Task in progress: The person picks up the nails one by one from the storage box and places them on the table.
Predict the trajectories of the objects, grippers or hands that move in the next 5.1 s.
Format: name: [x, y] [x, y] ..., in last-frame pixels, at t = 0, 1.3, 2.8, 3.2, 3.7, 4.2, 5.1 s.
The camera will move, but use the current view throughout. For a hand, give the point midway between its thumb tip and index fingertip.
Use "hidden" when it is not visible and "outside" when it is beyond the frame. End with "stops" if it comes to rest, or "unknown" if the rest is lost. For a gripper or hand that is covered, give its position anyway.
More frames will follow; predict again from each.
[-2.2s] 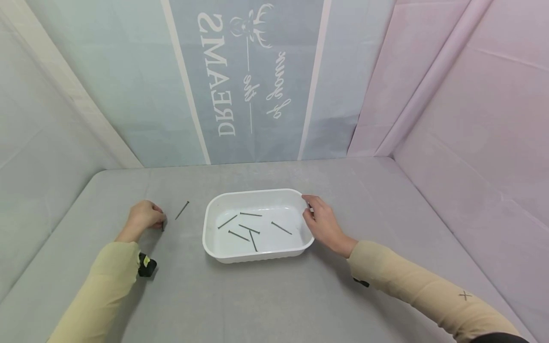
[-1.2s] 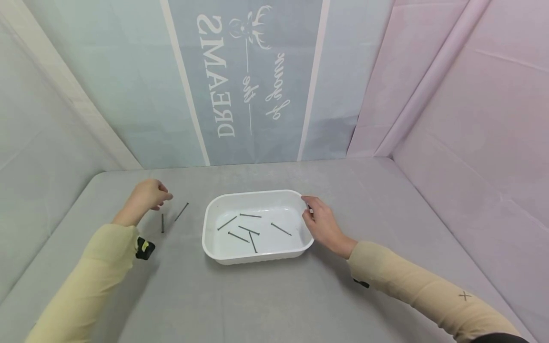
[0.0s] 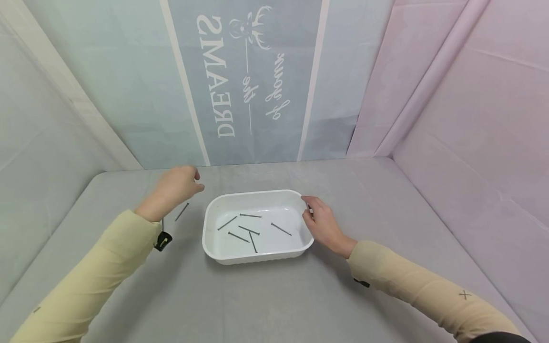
left hand: [201, 184] [247, 184] [286, 213] [288, 220] [288, 228] stops

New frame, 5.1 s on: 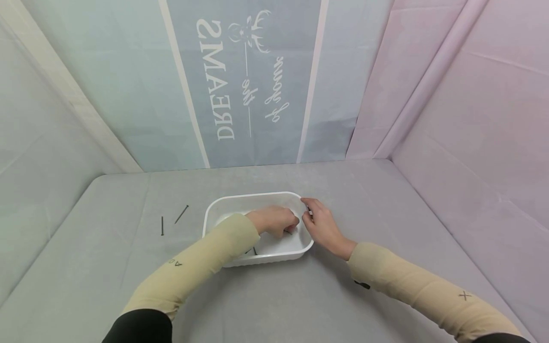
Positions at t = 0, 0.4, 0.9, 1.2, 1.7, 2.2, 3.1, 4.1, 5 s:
long dark metal nail: [287, 232] [286, 228] [286, 225] [286, 223] [285, 221] [282, 220] [270, 213] [240, 205] [204, 199]
left hand: [289, 233] [287, 230] [286, 228] [286, 226] [284, 223] [281, 221] [268, 214] [238, 207] [208, 202]

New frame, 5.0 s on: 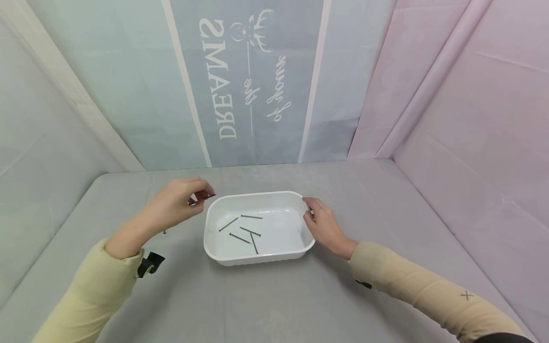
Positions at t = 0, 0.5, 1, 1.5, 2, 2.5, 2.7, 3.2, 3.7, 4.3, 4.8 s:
long dark metal nail: [206, 198] [191, 202] [182, 211] [179, 221] [178, 233] [177, 237] [177, 239] [177, 241] [173, 245] stops
left hand: [210, 201] [193, 205] [185, 214] [183, 223] [184, 231] [184, 236] [183, 237] [183, 239] [188, 231] [201, 217] [212, 209]

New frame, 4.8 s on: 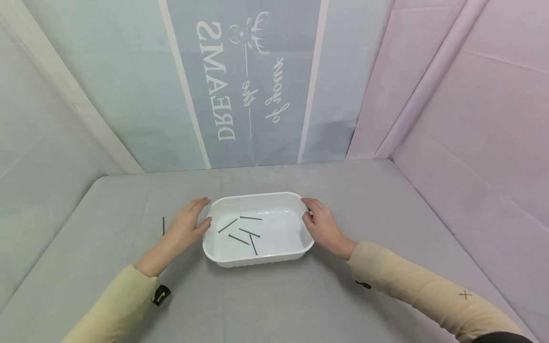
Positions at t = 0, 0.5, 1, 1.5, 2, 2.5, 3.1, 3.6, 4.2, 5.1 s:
right hand: [308, 207] [308, 206] [308, 207] [307, 206] [306, 202] [306, 200] [301, 192] [287, 191] [269, 195] [254, 203]

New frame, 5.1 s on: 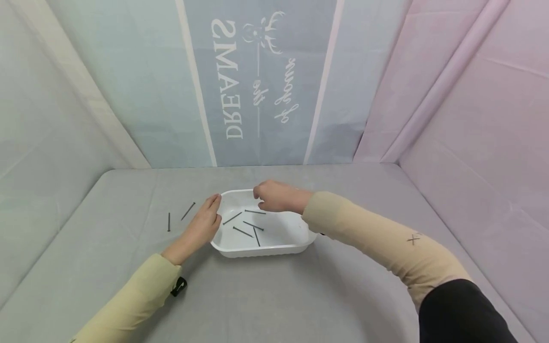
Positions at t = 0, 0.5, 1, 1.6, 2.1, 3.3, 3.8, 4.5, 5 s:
long dark metal nail: [256, 212] [256, 212] [256, 212] [256, 212] [249, 214] [253, 210] [258, 204] [272, 201] [278, 198]
right hand: [261, 202] [255, 207] [255, 208] [257, 211] [254, 213] [259, 214] [263, 207] [278, 202] [284, 200]

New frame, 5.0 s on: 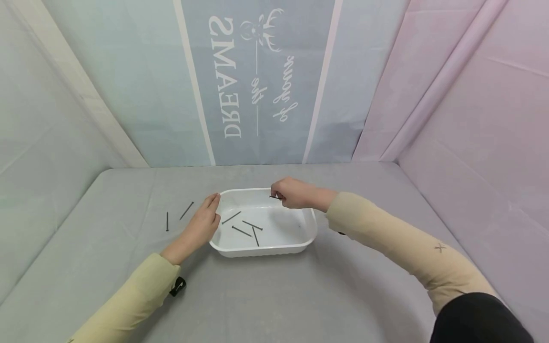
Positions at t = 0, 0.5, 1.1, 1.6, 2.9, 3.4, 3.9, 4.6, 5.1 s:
long dark metal nail: [276, 197] [285, 195] [300, 189] [312, 186] [337, 197] [339, 202] [338, 208] [338, 214] [338, 215]
right hand: [282, 199] [291, 197] [305, 190] [317, 187] [342, 196] [343, 202] [343, 207] [343, 213] [343, 212]

